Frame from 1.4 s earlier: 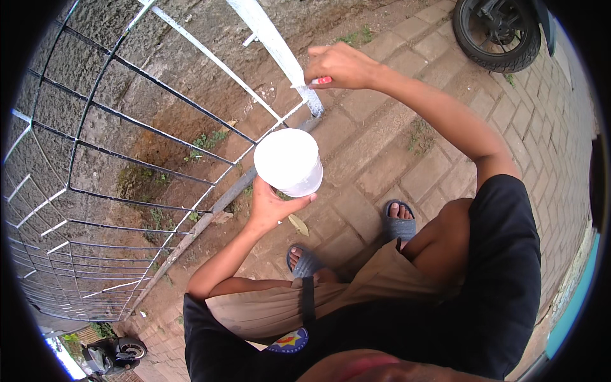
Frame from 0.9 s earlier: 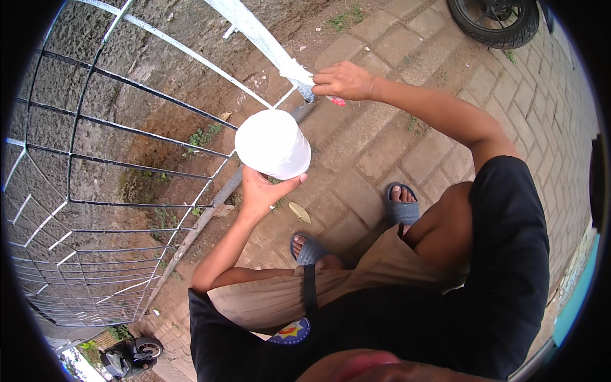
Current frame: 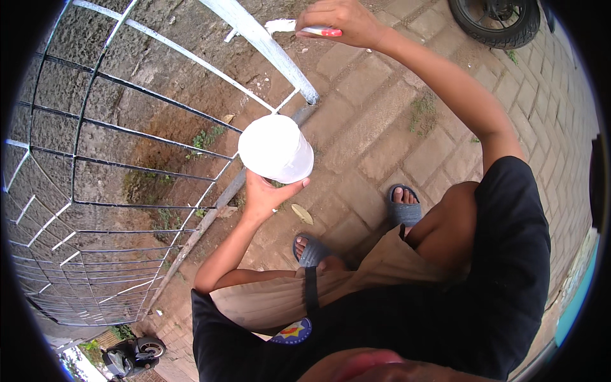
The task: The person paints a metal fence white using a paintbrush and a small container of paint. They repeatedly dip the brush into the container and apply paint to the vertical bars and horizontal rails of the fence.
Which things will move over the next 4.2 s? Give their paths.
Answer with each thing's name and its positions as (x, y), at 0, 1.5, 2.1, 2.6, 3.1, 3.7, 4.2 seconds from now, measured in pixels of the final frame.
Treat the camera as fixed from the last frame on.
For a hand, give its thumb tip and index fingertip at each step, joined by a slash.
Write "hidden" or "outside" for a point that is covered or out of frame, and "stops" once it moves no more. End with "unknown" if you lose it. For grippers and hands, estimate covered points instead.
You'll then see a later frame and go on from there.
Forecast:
white plastic paint cup: (276, 149) (293, 146) (292, 154) (293, 149) (291, 140) (286, 132) (277, 128)
paintbrush with red-tipped handle: (304, 30) (282, 118) (280, 142) (277, 127) (272, 106) (294, 56) (290, 48)
left hand: (306, 180)/(281, 146) (311, 175)/(278, 132) (311, 179)/(279, 134) (310, 177)/(275, 132) (308, 172)/(271, 132) (306, 164)/(265, 125) (302, 158)/(259, 121)
right hand: (304, 37)/(300, 28) (280, 146)/(279, 126) (285, 155)/(280, 139) (274, 144)/(272, 128) (258, 139)/(266, 123) (276, 55)/(295, 47) (274, 40)/(291, 40)

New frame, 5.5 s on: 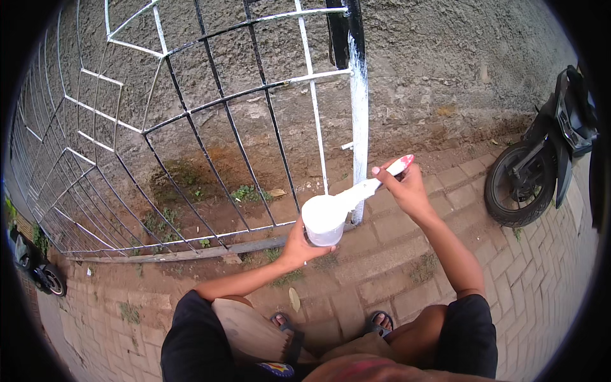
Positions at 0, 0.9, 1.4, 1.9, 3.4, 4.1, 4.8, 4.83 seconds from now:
white plastic paint cup: (324, 220) (322, 221) (320, 218) (322, 219) (326, 193) (336, 191) stops
paintbrush with red-tipped handle: (373, 182) (370, 186) (374, 178) (376, 180) outside outside outside outside
left hand: (335, 249)/(317, 209) (334, 249)/(317, 211) (334, 247)/(314, 210) (334, 248)/(315, 209) (340, 221)/(314, 187) (348, 220)/(324, 184) (351, 219)/(324, 179) (352, 220)/(325, 179)
right hand: (375, 171)/(377, 175) (368, 178)/(372, 182) (374, 167)/(376, 174) (379, 167)/(380, 173) outside outside outside outside

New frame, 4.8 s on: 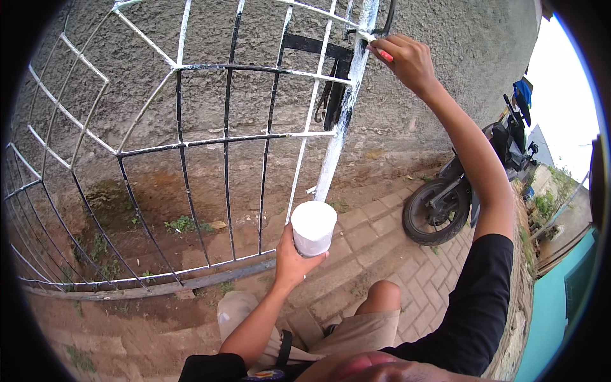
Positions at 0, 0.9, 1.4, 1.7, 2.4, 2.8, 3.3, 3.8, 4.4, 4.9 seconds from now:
paintbrush with red-tipped handle: (374, 45) (365, 60) (368, 40) (349, 67) (367, 48) (370, 88) (376, 94) (376, 71) (364, 58) (392, 71)
left hand: (328, 252)/(300, 220) (332, 258)/(305, 225) (331, 257)/(305, 225) (328, 256)/(301, 223) (328, 258)/(301, 225) (330, 259)/(301, 226) (332, 260)/(304, 227) (332, 260)/(304, 227) (336, 261)/(311, 229) (336, 262)/(309, 229)
right hand: (369, 51)/(378, 50) (366, 64)/(365, 65) (366, 37)/(375, 42) (340, 63)/(356, 63) (362, 44)/(374, 44) (368, 89)/(373, 87) (374, 96)/(376, 93) (374, 69)/(378, 68) (358, 56)/(363, 57) (391, 65)/(394, 69)

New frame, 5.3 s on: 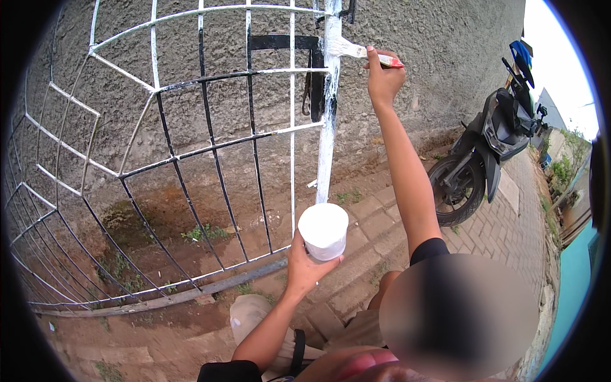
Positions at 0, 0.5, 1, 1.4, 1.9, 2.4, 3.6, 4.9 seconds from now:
white plastic paint cup: (323, 230) (322, 229) (323, 231) (323, 231) (323, 233) (322, 234) (315, 240) (307, 241)
paintbrush with red-tipped handle: (368, 54) (328, 62) (325, 80) (378, 87) (365, 90) (331, 100) (349, 130) (363, 124)
left hand: (342, 256)/(312, 224) (339, 255)/(310, 224) (341, 257)/(312, 225) (342, 258)/(313, 225) (342, 259)/(313, 227) (341, 260)/(311, 227) (338, 263)/(312, 237) (334, 264)/(307, 240)
right hand: (369, 48)/(370, 52) (324, 60)/(330, 63) (321, 79)/(327, 80) (379, 82)/(379, 87) (368, 86)/(368, 90) (327, 99)/(332, 99) (342, 123)/(344, 126) (362, 120)/(363, 122)

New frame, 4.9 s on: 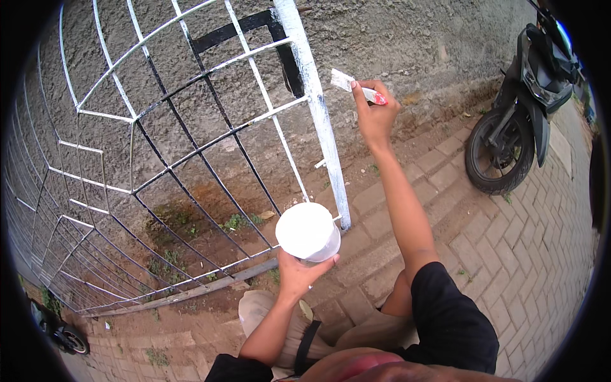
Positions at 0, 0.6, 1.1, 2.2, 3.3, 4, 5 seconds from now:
paintbrush with red-tipped handle: (358, 88) (345, 93) (330, 110) (340, 101) (355, 105) (343, 98) (341, 85)
right hand: (355, 84)/(359, 86) (346, 88)/(348, 91) (323, 109)/(328, 111) (334, 99)/(338, 98) (352, 102)/(354, 106) (337, 96)/(338, 96) (334, 80)/(335, 80)

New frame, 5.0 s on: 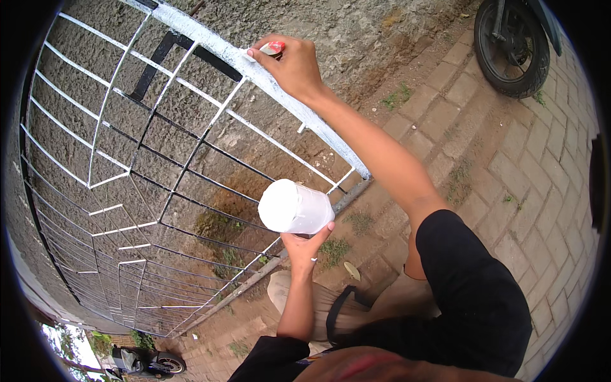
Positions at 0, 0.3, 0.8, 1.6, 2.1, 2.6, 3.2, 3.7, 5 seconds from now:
white plastic paint cup: (295, 207) (291, 210) (290, 213) (290, 213) (290, 209) (298, 203) (311, 197) (317, 201) (298, 194)
paintbrush with red-tipped handle: (263, 52) (262, 38) (235, 64) (247, 59) (254, 53) (246, 72) (263, 181) (295, 193) (295, 115)
left hand: (332, 223)/(304, 203) (329, 225)/(300, 205) (328, 227)/(302, 208) (328, 229)/(298, 208) (326, 227)/(294, 206) (327, 226)/(286, 201) (332, 225)/(290, 202) (339, 225)/(298, 198) (323, 211)/(284, 194)
right hand: (252, 52)/(255, 50) (254, 40)/(259, 40) (229, 67)/(234, 63) (236, 63)/(242, 59) (249, 51)/(253, 49) (226, 78)/(236, 72) (267, 203)/(262, 190) (297, 203)/(288, 191) (278, 100)/(292, 99)

